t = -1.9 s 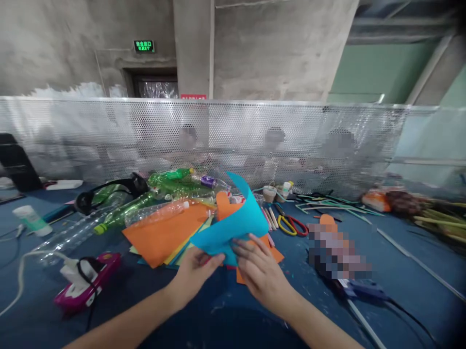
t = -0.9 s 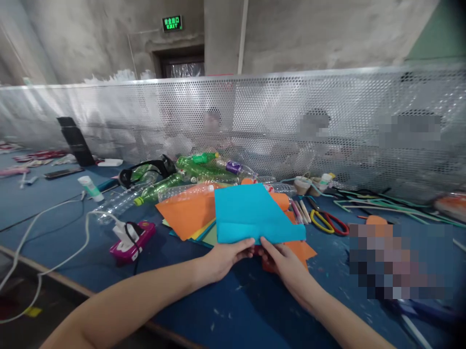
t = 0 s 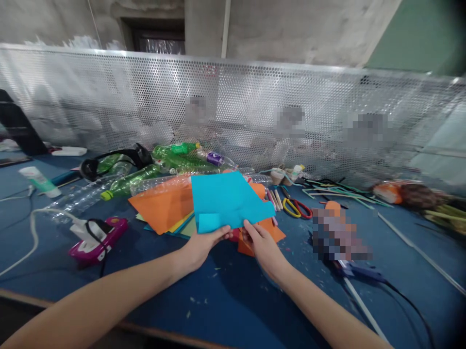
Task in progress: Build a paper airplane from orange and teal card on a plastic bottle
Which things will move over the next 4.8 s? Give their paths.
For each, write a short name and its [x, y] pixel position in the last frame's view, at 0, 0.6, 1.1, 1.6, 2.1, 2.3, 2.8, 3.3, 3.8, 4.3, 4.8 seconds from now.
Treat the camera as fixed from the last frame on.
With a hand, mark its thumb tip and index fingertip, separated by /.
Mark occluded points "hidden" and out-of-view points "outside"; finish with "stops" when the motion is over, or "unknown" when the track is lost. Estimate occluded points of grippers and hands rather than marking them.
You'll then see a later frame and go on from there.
teal card sheet: [226, 202] [230, 196] [230, 195] [231, 192] [229, 194] [229, 195] [225, 195] [230, 191] [237, 175] [239, 174] [243, 177]
left hand: [231, 226]/[230, 223] [221, 214]/[221, 211] [209, 206]/[212, 211] [204, 205]/[211, 209] [201, 206]/[208, 205] [200, 206]/[208, 206] [205, 208]/[207, 207] [208, 209]/[194, 193] [201, 199]/[198, 195] [203, 207]/[198, 209] [206, 203]/[202, 197]
right hand: [246, 220]/[245, 234] [262, 211]/[260, 218] [261, 211]/[259, 216] [262, 211]/[258, 214] [259, 212]/[256, 215] [260, 212]/[257, 213] [255, 215]/[252, 218] [255, 217]/[253, 211] [253, 219]/[253, 212] [256, 214]/[254, 213] [255, 215]/[257, 210]

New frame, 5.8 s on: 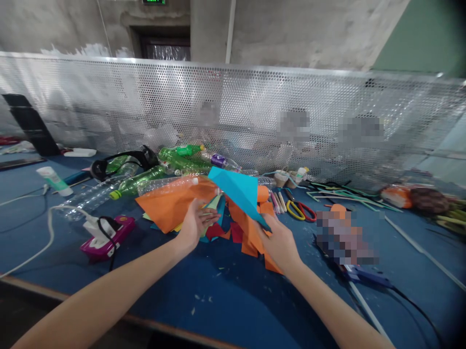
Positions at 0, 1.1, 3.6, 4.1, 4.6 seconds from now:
teal card sheet: [239, 191] [217, 206] [211, 190] stops
scissors with yellow and red handles: [297, 207] [297, 207] [279, 215] [287, 201] [277, 198]
left hand: [202, 199]/[210, 203] [232, 222]/[236, 219] [234, 211]/[236, 206] stops
right hand: [255, 224]/[252, 221] [250, 221]/[247, 223] [270, 209]/[272, 215] [286, 201]/[291, 201] [262, 196]/[259, 196]

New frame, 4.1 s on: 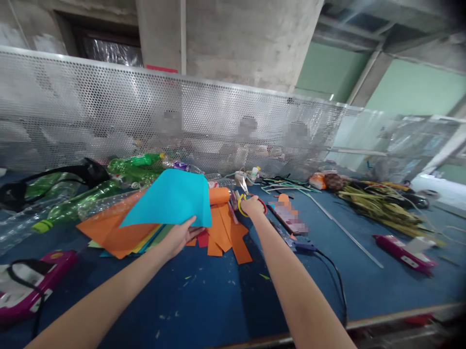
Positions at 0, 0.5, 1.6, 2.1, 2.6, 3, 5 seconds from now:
teal card sheet: [175, 199] [174, 199] hidden [173, 188] stops
scissors with yellow and red handles: [245, 199] [235, 198] [209, 239] stops
right hand: [244, 199]/[248, 198] [222, 198]/[220, 199] [204, 229]/[199, 249] [203, 232]/[201, 252] [203, 234]/[204, 253] [203, 234]/[205, 254] [204, 230]/[206, 250]

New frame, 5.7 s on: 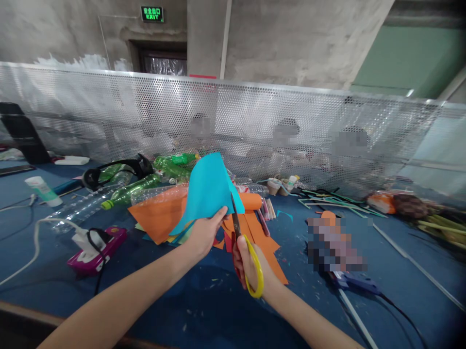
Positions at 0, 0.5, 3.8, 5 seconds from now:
teal card sheet: [209, 191] [210, 192] [222, 193] [223, 198]
scissors with yellow and red handles: [242, 245] [243, 244] hidden [261, 231]
left hand: [227, 208]/[225, 209] [229, 212]/[227, 216] [222, 205]/[216, 194] [228, 212]/[222, 202]

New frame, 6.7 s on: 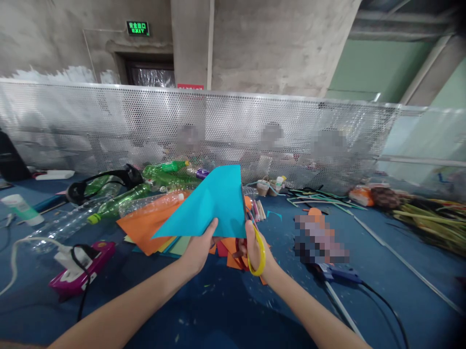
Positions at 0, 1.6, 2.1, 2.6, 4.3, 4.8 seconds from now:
teal card sheet: [212, 204] [212, 211] [214, 211] [214, 210] [215, 211] [214, 222]
scissors with yellow and red handles: [250, 233] [258, 230] [259, 230] [259, 231] [260, 226] [252, 228]
left hand: [217, 218]/[214, 208] [224, 225]/[221, 220] [224, 226]/[220, 219] [223, 225]/[215, 214] [231, 231]/[240, 244] [228, 187]/[227, 179]
right hand: [243, 219]/[245, 244] [249, 215]/[240, 221] [249, 215]/[243, 223] [250, 214]/[241, 223] [253, 213]/[241, 222] [243, 224]/[243, 231]

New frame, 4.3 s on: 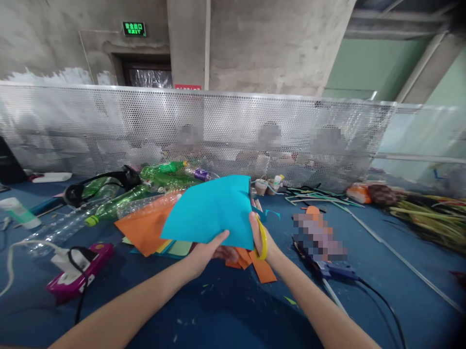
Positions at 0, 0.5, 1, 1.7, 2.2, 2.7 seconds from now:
teal card sheet: [213, 211] [211, 222] [205, 235] [199, 254] [203, 248] [204, 246]
scissors with yellow and red handles: [257, 225] [249, 227] [253, 226] [249, 228] stops
left hand: [229, 230]/[238, 243] [224, 187]/[224, 179] [232, 191]/[237, 187] [230, 192]/[235, 187] [229, 194]/[230, 186] [227, 202]/[230, 189]
right hand: [250, 212]/[239, 222] [240, 224]/[241, 231] [245, 219]/[238, 232] [240, 223]/[238, 238] [237, 226]/[234, 238] [237, 226]/[237, 238]

